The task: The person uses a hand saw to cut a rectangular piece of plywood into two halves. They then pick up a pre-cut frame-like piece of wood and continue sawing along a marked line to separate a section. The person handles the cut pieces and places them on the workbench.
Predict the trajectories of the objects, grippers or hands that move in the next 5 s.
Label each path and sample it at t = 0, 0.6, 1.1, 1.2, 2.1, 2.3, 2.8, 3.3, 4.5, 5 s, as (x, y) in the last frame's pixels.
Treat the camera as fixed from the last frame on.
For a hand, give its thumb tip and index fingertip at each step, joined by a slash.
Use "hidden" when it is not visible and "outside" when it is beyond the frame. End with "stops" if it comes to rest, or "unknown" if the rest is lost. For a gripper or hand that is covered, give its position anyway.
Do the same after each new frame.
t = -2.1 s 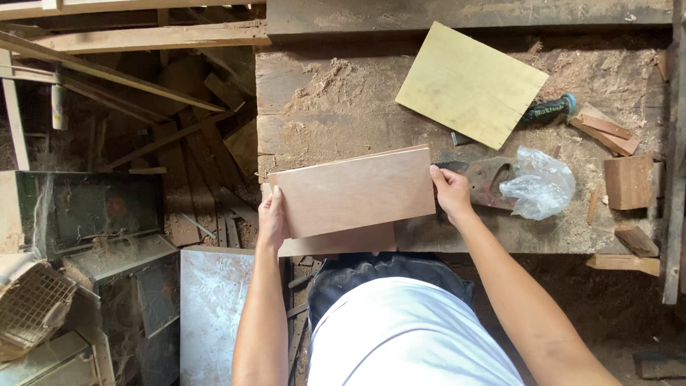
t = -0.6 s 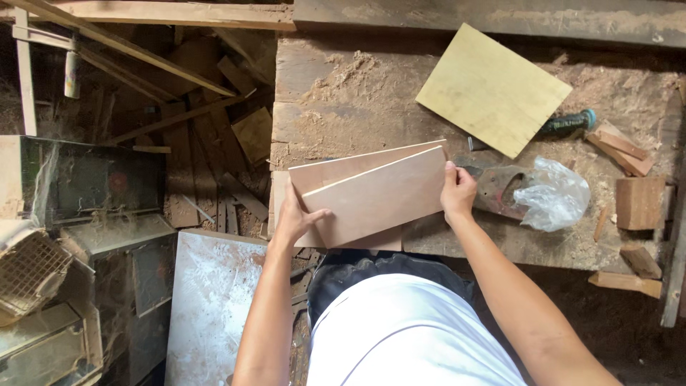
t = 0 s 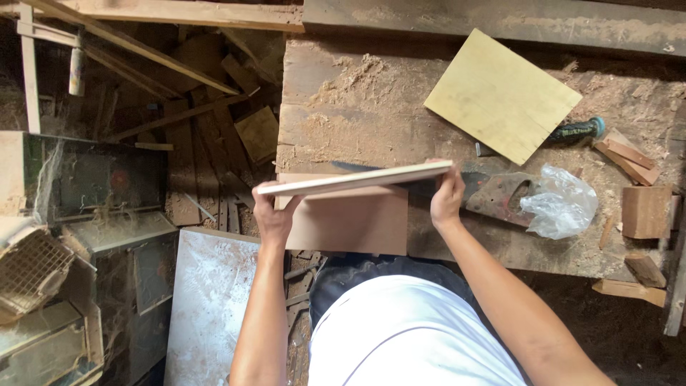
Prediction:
plain rectangular plywood panel: (356, 183) (346, 202) (344, 215) (344, 214) (347, 206) (346, 207) (347, 211) (348, 212) (342, 234) (367, 220)
plywood strip with two square cutouts: (354, 176) (342, 194) (342, 202) (341, 201) (342, 198) (342, 199) (344, 201) (344, 202) (339, 224) (366, 208)
left hand: (302, 192)/(274, 183) (278, 192)/(268, 193) (277, 198)/(268, 195) (277, 194)/(270, 192) (278, 188)/(269, 188) (277, 190)/(269, 192) (275, 194)/(268, 198) (280, 195)/(268, 196) (366, 213)/(352, 204) (356, 220)/(338, 214)
right hand: (454, 167)/(431, 164) (438, 189)/(415, 181) (426, 207)/(412, 197) (427, 207)/(414, 195) (414, 213)/(431, 187) (424, 214)/(430, 188) (423, 214)/(428, 192) (417, 214)/(428, 192) (357, 243)/(348, 221) (415, 215)/(411, 181)

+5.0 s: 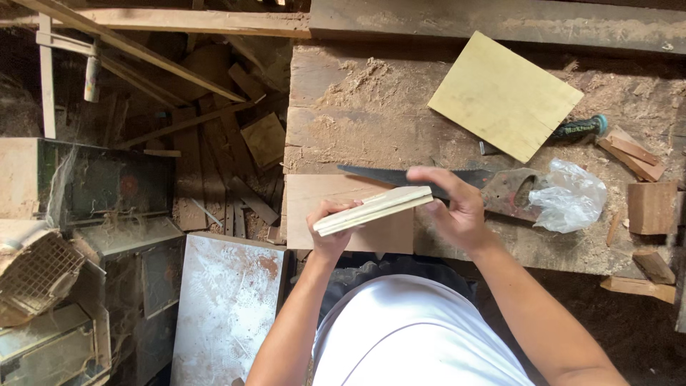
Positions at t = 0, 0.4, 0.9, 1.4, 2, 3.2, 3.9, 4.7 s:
plain rectangular plywood panel: (375, 216) (374, 222) (376, 224) (378, 228) (379, 223) (389, 227) (419, 219) (405, 229)
plywood strip with two square cutouts: (374, 204) (372, 209) (374, 210) (373, 214) (377, 214) (387, 215) (417, 210) (402, 218)
left hand: (364, 216)/(346, 210) (363, 221)/(344, 214) (363, 216)/(346, 218) (368, 219)/(347, 217) (364, 219)/(347, 214) (345, 214)/(351, 215) (374, 230)/(370, 209) (361, 238)/(357, 218)
right hand: (424, 204)/(419, 172) (424, 203)/(414, 187) (425, 209)/(416, 190) (421, 215)/(417, 194) (403, 229)/(414, 203) (412, 236)/(421, 207) (455, 224)/(447, 196) (444, 233)/(436, 205)

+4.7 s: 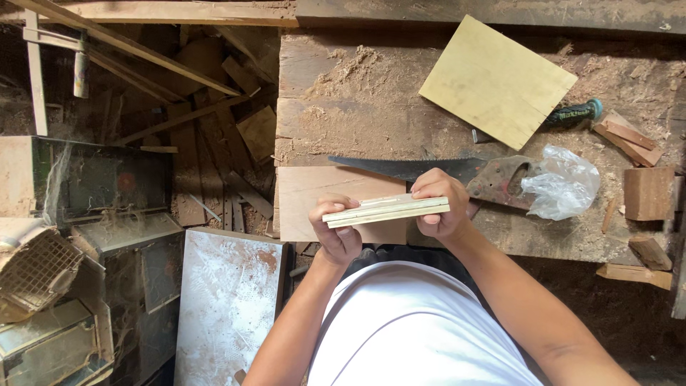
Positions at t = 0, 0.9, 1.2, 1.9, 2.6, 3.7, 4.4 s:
plain rectangular plywood panel: (388, 217) (388, 216) (388, 211) (413, 169) (433, 157) (370, 187) (365, 196)
plywood strip with two square cutouts: (385, 206) (385, 205) (386, 202) (368, 143) (342, 173) (291, 188) (288, 197)
left hand: (344, 227)/(341, 207) (342, 228)/(339, 207) (343, 223)/(340, 202) (338, 173)/(352, 148) (362, 185)/(358, 172) (309, 200)/(301, 185) (304, 207)/(292, 198)
right hand: (425, 220)/(420, 192) (420, 219)/(420, 190) (422, 214)/(421, 186) (477, 155)/(464, 155) (528, 158)/(507, 149) (431, 179)/(443, 184) (417, 194)/(435, 194)

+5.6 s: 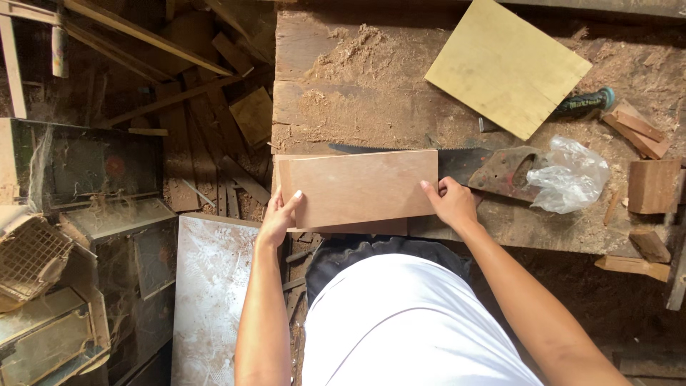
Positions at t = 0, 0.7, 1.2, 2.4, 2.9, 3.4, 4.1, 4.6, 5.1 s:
plain rectangular plywood panel: (364, 189) (355, 201) (351, 204) (378, 175) (436, 94) (416, 84) stops
plywood strip with two square cutouts: (285, 182) (277, 190) (274, 187) (282, 185) (328, 177) (351, 176) (360, 173) (367, 184) (355, 194)
left hand: (302, 193)/(283, 182) (290, 203)/(285, 196) (283, 199)/(284, 196) (261, 180)/(270, 179) (257, 179)/(267, 179) (274, 177)/(284, 174) (275, 183)/(290, 177) (269, 196)/(290, 190) (279, 199)/(289, 201)
right hand: (422, 185)/(439, 193) (412, 197)/(432, 210) (407, 205)/(426, 217) (446, 165)/(442, 173) (482, 140)/(478, 134) (428, 150)/(450, 119) (416, 167)/(432, 132) (442, 153)/(433, 154) (439, 162)/(427, 161)

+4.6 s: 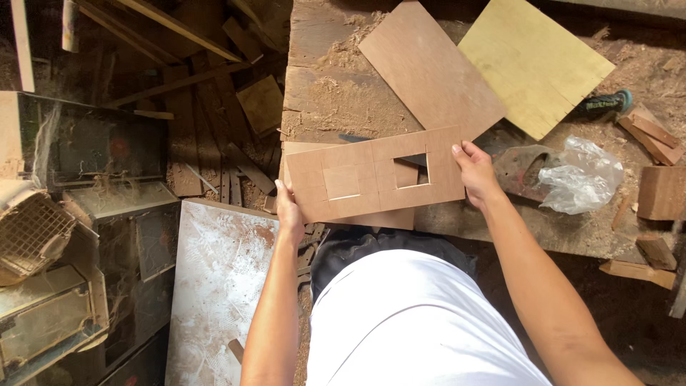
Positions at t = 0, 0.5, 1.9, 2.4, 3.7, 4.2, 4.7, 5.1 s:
plywood strip with two square cutouts: (376, 175) (364, 184) (336, 141) (334, 140) (313, 230) (318, 240) (320, 238) (322, 233)
hand saw: (499, 167) (499, 167) (459, 163) (458, 164) (321, 204) (310, 270) (316, 266) (318, 270)
left hand: (277, 182)/(298, 177) (287, 185)/(297, 188) (270, 179)/(285, 175) (272, 186)/(287, 180) (294, 293)/(304, 287) (304, 300)/(294, 303) (299, 282)/(303, 288) (302, 261)/(303, 275)
right hand: (454, 147)/(445, 147) (451, 155)/(439, 154) (486, 193)/(511, 168) (497, 208)/(512, 201) (401, 229)/(379, 216) (384, 283)/(368, 270) (374, 276)/(373, 274) (377, 280)/(374, 274)

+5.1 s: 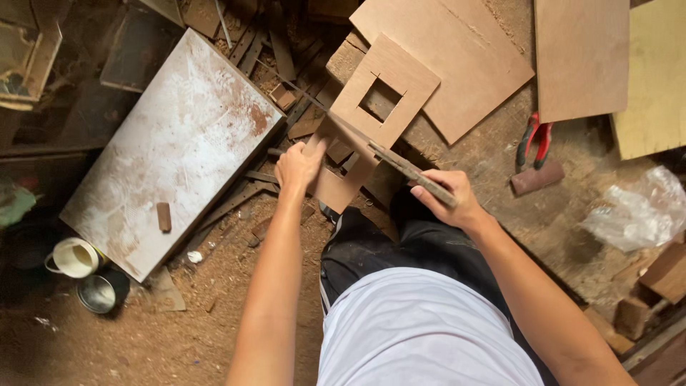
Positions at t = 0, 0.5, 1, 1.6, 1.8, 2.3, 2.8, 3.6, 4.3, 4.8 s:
plywood strip with two square cutouts: (359, 127) (359, 128) (352, 125) stops
hand saw: (364, 140) (369, 144) (361, 137) (343, 125) (340, 121) (352, 129) (360, 138) (347, 131) (364, 147) (361, 143)
left hand: (322, 141)/(310, 160) (327, 143)/(313, 154) (322, 133)/(313, 138) (326, 127)/(308, 145) (325, 126)/(308, 142) (328, 128)/(310, 136) (328, 128)/(305, 144) stops
right hand: (415, 191)/(413, 186) (421, 193)/(419, 185) (415, 189)/(410, 183) (390, 175)/(391, 174) (385, 172)/(387, 172) (396, 188)/(394, 182) (406, 194)/(405, 189) (391, 192)/(390, 187) (411, 207)/(408, 200) (407, 199)/(406, 192)

